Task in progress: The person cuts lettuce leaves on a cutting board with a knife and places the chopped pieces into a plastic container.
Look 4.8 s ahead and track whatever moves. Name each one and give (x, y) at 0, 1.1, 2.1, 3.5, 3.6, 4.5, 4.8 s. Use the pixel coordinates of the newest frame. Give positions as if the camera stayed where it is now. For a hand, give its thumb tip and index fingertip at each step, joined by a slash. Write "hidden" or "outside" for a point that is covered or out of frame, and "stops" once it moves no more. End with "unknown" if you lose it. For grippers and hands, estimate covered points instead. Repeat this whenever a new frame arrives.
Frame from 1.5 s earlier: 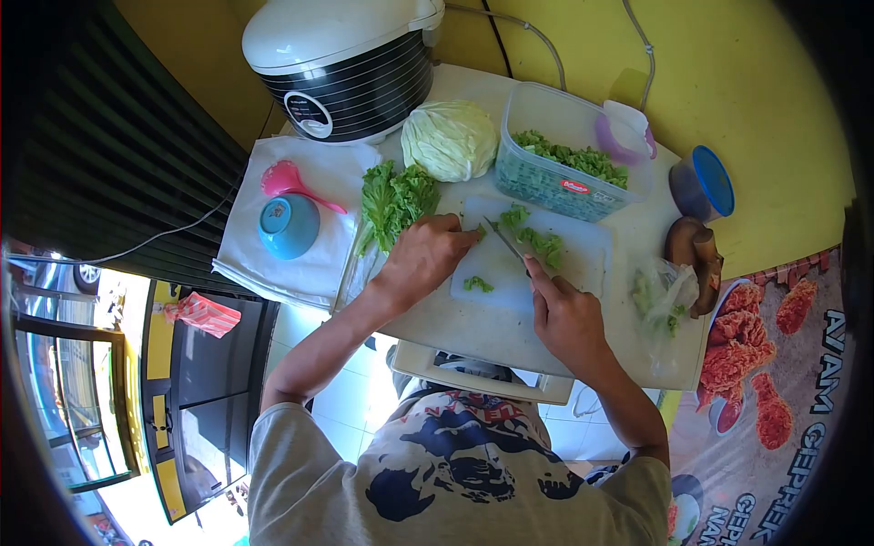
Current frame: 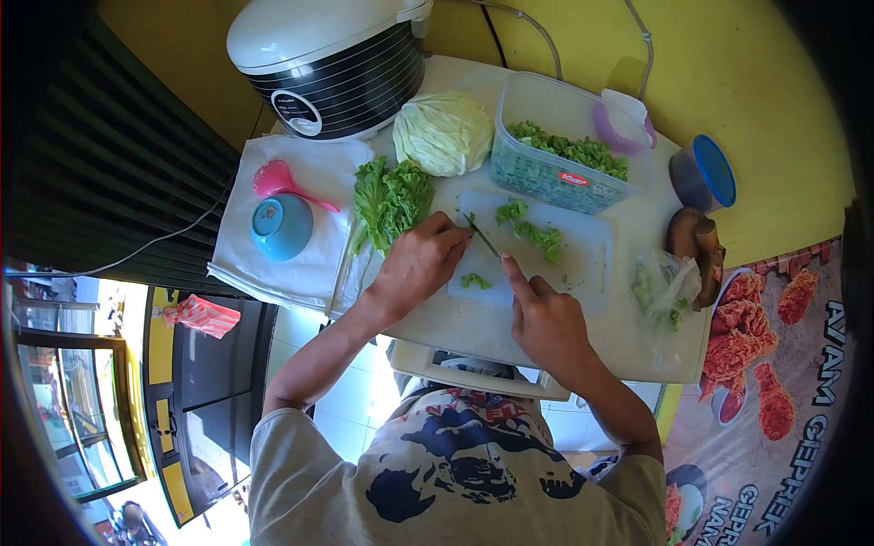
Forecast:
black-handled kitchen knife: (497, 254) (509, 264) (509, 259) (523, 256) (533, 258) (516, 237) (506, 234)
small lettuce leaf piece: (468, 225) (476, 224) (472, 232) (486, 226) (494, 223) hidden hidden
small lettuce leaf piece: (474, 281) (474, 281) (474, 281) (474, 281) (474, 281) (495, 272) (490, 268)
left hand: (464, 245)/(467, 234) (472, 235)/(473, 213) (465, 233)/(452, 233) (482, 226)/(475, 223) (487, 221)/(482, 213) (491, 279)/(493, 259) (481, 275)/(485, 254)
right hand: (517, 303)/(508, 255) (526, 311)/(523, 267) (525, 304)/(520, 259) (535, 299)/(535, 253) (542, 298)/(545, 252) (509, 274)/(514, 250) (505, 271)/(512, 243)

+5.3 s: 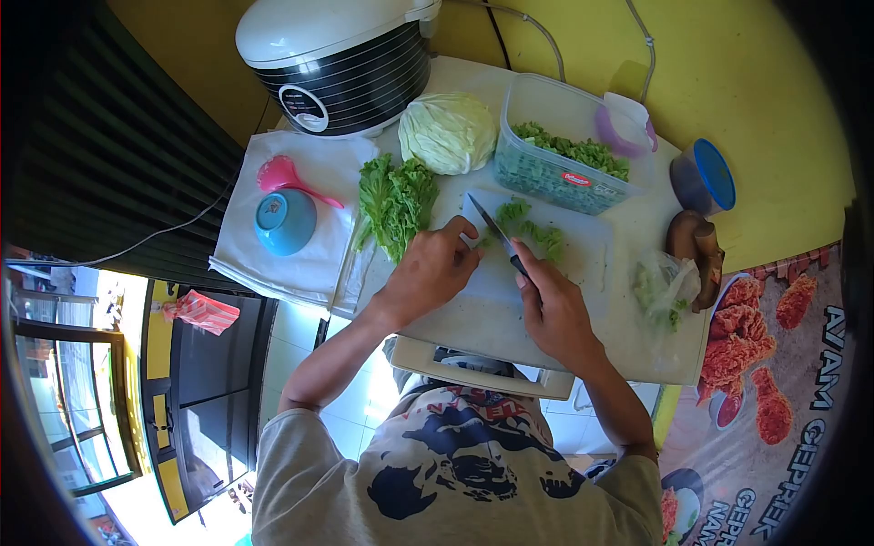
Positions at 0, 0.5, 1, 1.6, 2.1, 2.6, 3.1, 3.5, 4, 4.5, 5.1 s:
black-handled kitchen knife: (505, 243) (505, 283) (505, 283) (504, 279) (526, 276) (515, 294) (509, 285) (502, 269) (539, 261) (579, 272) (593, 254)
small lettuce leaf piece: (544, 238) (544, 238) (544, 238) (544, 238) (544, 238) (544, 238) (544, 238) (544, 238) (544, 238) (548, 240) (549, 271)
left hand: (479, 256)/(471, 239) (467, 252)/(465, 246) (463, 255)/(462, 248) (453, 259)/(457, 246) (478, 252)/(479, 233) (472, 248)/(472, 239) (470, 250)/(471, 242) (470, 250)/(469, 245) (484, 241)/(483, 226) (529, 246)/(539, 229) (541, 270)/(546, 271)
right hand: (521, 285)/(517, 240) (524, 333)/(516, 286) (526, 335)/(513, 285) (527, 328)/(518, 280) (540, 322)/(540, 274) (529, 341)/(529, 292) (523, 331)/(520, 282) (520, 323)/(512, 272) (551, 305)/(549, 258) (583, 313)/(590, 271) (573, 295)/(580, 270)

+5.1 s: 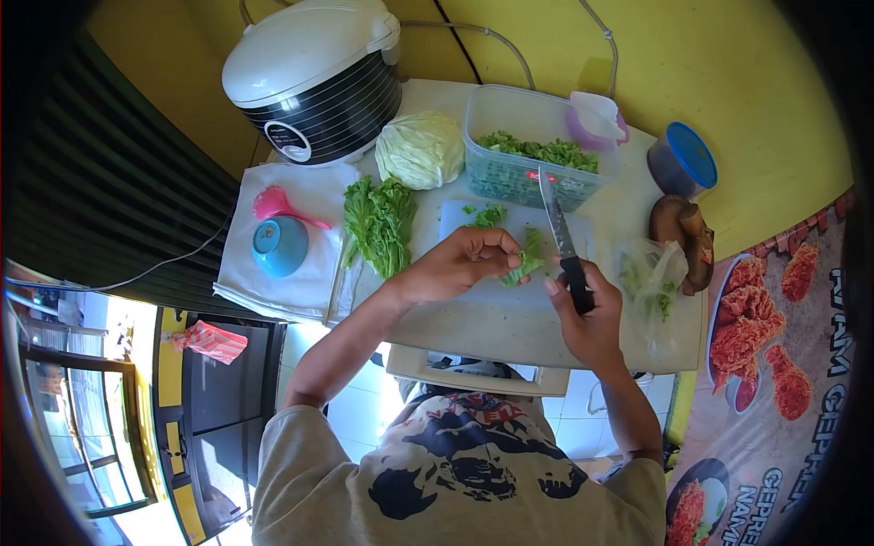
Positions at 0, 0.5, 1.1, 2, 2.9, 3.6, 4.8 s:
black-handled kitchen knife: (564, 246) (504, 224) (503, 279) (508, 293) (518, 270) (509, 289) (500, 282)
small lettuce leaf piece: (520, 266) (479, 258) (463, 266) (467, 268) (463, 259) stops
left hand: (513, 266)/(519, 268) (475, 270)/(472, 264) (446, 289)/(461, 269) (447, 286)/(462, 269) (451, 266)/(460, 254) (448, 287)/(460, 270) (439, 294)/(460, 268)
right hand: (548, 288)/(555, 263) (492, 267)/(495, 256) (524, 310)/(510, 276) (532, 327)/(518, 290) (537, 302)/(525, 266) (529, 324)/(518, 288) (529, 312)/(508, 277)

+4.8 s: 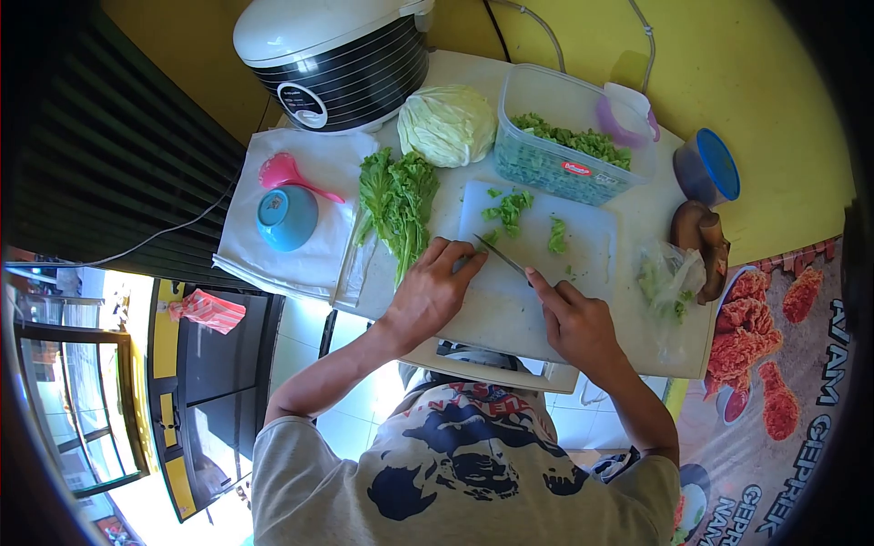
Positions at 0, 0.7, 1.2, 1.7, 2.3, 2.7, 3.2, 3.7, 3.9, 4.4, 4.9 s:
black-handled kitchen knife: (522, 273) (543, 274) (529, 279) (523, 273) (522, 283) (524, 286) (512, 266) (510, 284) (537, 265) (596, 258) (551, 236)
small lettuce leaf piece: (557, 236) (557, 236) (557, 236) (557, 236) (557, 236) (557, 236) (557, 236) (557, 236) (557, 236) (558, 232) (528, 263)
left hand: (456, 280)/(482, 255) (473, 263)/(487, 250) (462, 272)/(481, 252) (462, 273)/(482, 255) (464, 274)/(476, 254) (462, 275)/(477, 256) (463, 275)/(477, 257) (454, 250)/(454, 197) (476, 231)/(486, 198) (551, 250)/(558, 237) (518, 253)/(522, 250)
right hand: (548, 307)/(532, 269) (559, 310)/(554, 270) (548, 317)/(538, 277) (541, 316)/(532, 274) (542, 319)/(533, 280) (544, 326)/(533, 285) (536, 306)/(523, 265) (538, 318)/(521, 280) (555, 302)/(546, 262) (603, 296)/(607, 258) (538, 280)/(548, 259)

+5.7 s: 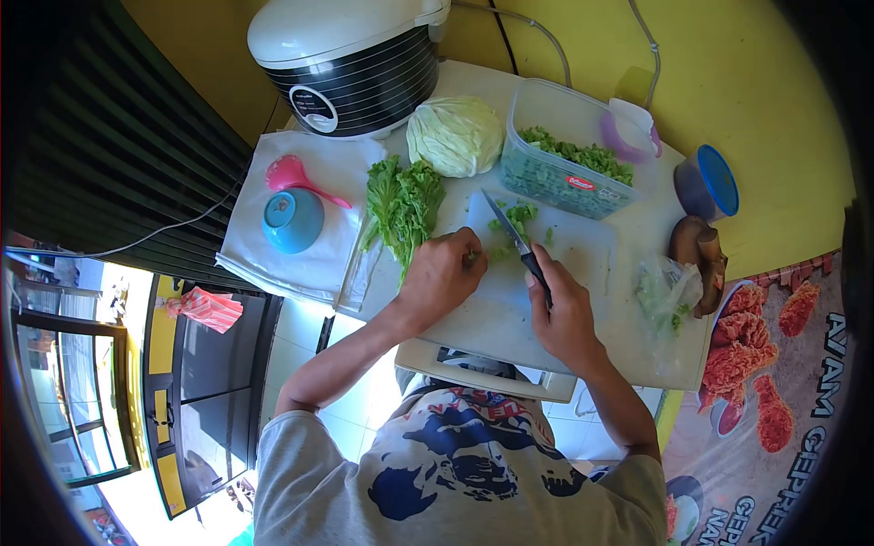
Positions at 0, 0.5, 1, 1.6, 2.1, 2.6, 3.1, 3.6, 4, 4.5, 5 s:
black-handled kitchen knife: (520, 246) (525, 289) (525, 289) (521, 282) (518, 297) (515, 298) (510, 284) (509, 299) (509, 296) (521, 288) (505, 300)
left hand: (480, 257)/(474, 252) (484, 256)/(473, 252) (484, 256)/(472, 251) (485, 257)/(473, 252) (474, 259)/(472, 243) (474, 264)/(472, 240) (474, 262)/(468, 224) (459, 257)/(456, 236) (462, 265)/(462, 249) (460, 263)/(459, 257) (461, 263)/(454, 254)
right hand: (530, 281)/(531, 244) (542, 333)/(534, 289) (543, 334)/(534, 292) (540, 327)/(530, 282) (532, 338)/(528, 293) (531, 345)/(525, 300) (528, 330)/(522, 282) (523, 343)/(521, 296) (518, 346)/(519, 298) (538, 335)/(530, 289) (520, 345)/(515, 297)

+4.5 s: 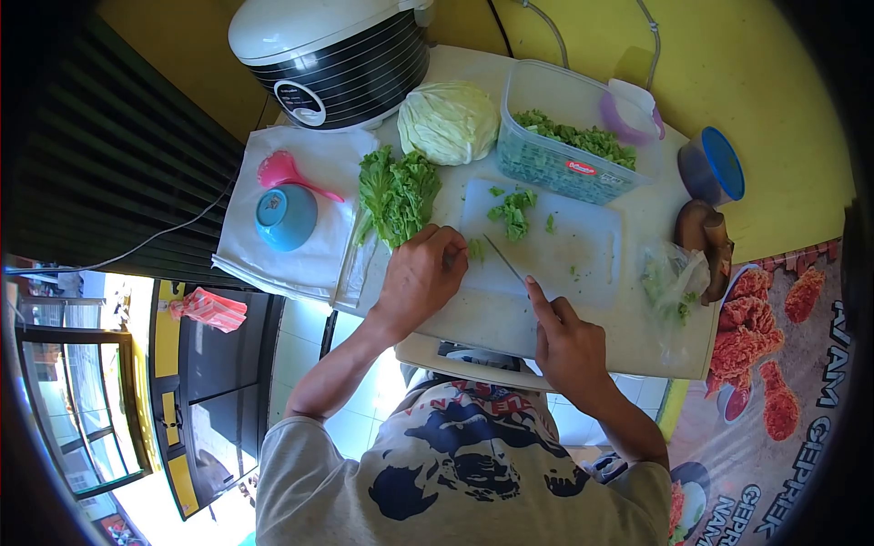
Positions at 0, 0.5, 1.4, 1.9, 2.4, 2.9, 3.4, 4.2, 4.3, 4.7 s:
black-handled kitchen knife: (522, 278) (506, 291) (519, 261) (565, 235) (577, 253) (554, 267) (588, 245) stops
pile of chopped lettuce: (513, 212) (513, 212) (513, 212) (512, 213) (512, 224) (512, 227) (516, 233) (550, 117) (560, 128) (560, 128)
small lettuce leaf piece: (475, 250) (471, 249) (464, 248) hidden hidden hidden hidden (494, 241) stops
left hand: (457, 254)/(457, 248) (458, 254)/(451, 245) (460, 253)/(453, 239) (500, 230)/(493, 201) (502, 245)/(503, 181) (509, 249)/(521, 196) (519, 244)/(533, 232) (547, 106)/(575, 87) (541, 123)/(565, 96) (490, 254)/(501, 243)
right hand: (541, 327)/(531, 280) (522, 338)/(516, 288) (540, 311)/(529, 262) (577, 275)/(572, 232) (583, 297)/(583, 255) (568, 305)/(564, 265) (596, 278)/(595, 245) stops

